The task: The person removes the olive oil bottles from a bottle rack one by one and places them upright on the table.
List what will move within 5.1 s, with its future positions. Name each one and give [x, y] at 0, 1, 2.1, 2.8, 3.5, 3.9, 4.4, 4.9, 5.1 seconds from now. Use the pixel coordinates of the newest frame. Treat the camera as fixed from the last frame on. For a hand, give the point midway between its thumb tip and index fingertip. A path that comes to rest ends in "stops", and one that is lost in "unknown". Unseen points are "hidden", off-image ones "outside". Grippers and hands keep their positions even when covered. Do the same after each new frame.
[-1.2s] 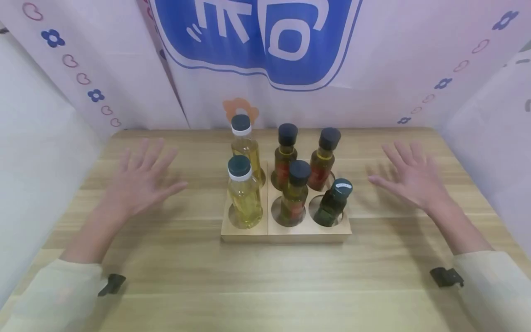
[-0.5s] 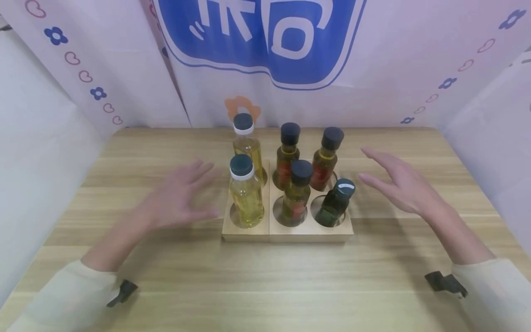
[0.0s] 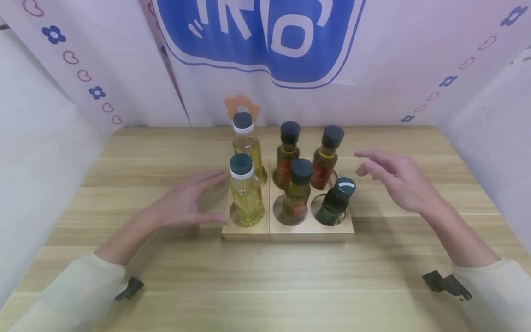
right hand: [352, 157] [345, 172] [337, 191] [334, 190] [334, 189] [334, 190] [333, 190] [335, 190] [338, 189]

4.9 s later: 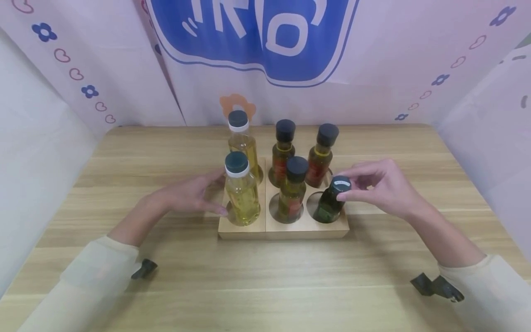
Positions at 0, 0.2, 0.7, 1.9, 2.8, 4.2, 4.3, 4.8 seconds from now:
small dark green olive oil bottle: [332, 199] [332, 198] [335, 195] [352, 182] [370, 167] [379, 151] [378, 150] [381, 145]
right hand: [330, 188] [333, 187] [335, 180] [356, 162] [378, 145] [383, 130] [383, 129] [385, 123]

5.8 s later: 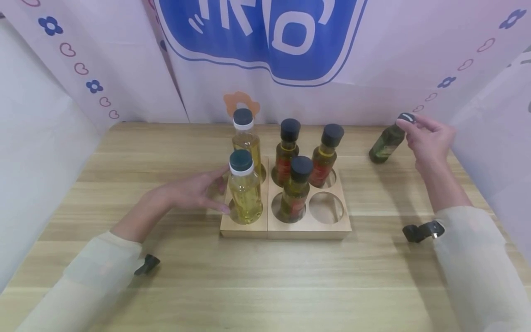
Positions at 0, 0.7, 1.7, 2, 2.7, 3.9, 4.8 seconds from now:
right hand: [395, 117] [392, 117] [398, 113] [402, 110] [369, 117] [324, 135] [322, 138]

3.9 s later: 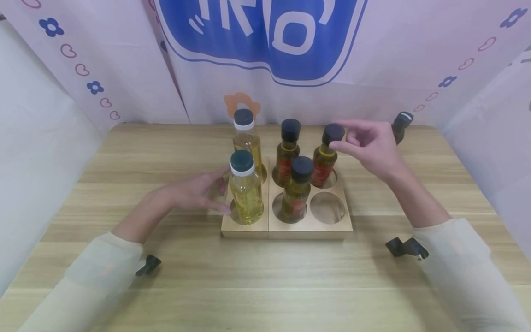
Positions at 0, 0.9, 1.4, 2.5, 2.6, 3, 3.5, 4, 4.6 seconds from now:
red-label olive oil bottle with black cap: [325, 157] [324, 157] [324, 156] [326, 155] [327, 154] [330, 153] [335, 149] [340, 145] [352, 137]
right hand: [325, 135] [323, 138] [323, 137] [325, 134] [327, 132] [332, 130] [337, 125] [342, 117] [354, 104]

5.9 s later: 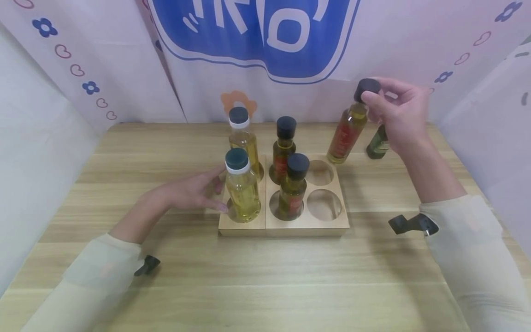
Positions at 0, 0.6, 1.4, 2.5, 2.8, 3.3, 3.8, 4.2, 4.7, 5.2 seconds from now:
right hand: [355, 90] [357, 83] [350, 90] [348, 96] [348, 96] [351, 98] [360, 95] [362, 92] [340, 107] [320, 137]

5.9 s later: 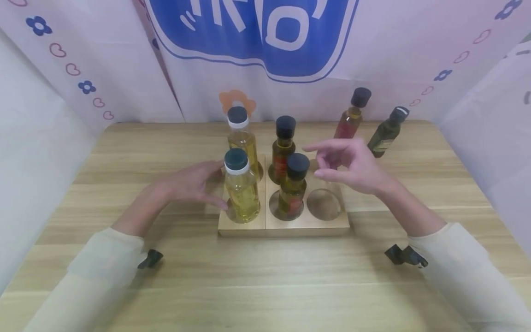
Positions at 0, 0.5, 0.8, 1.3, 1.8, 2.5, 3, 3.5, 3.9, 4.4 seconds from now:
red-label olive oil bottle with black cap: [292, 186] [292, 186] [292, 186] [292, 186] [292, 186] [293, 185] [296, 182] [300, 177] [304, 171] [317, 163]
right hand: [304, 163] [292, 170] [290, 171] [284, 171] [283, 171] [285, 167] [290, 160] [298, 149] [305, 142] [319, 130]

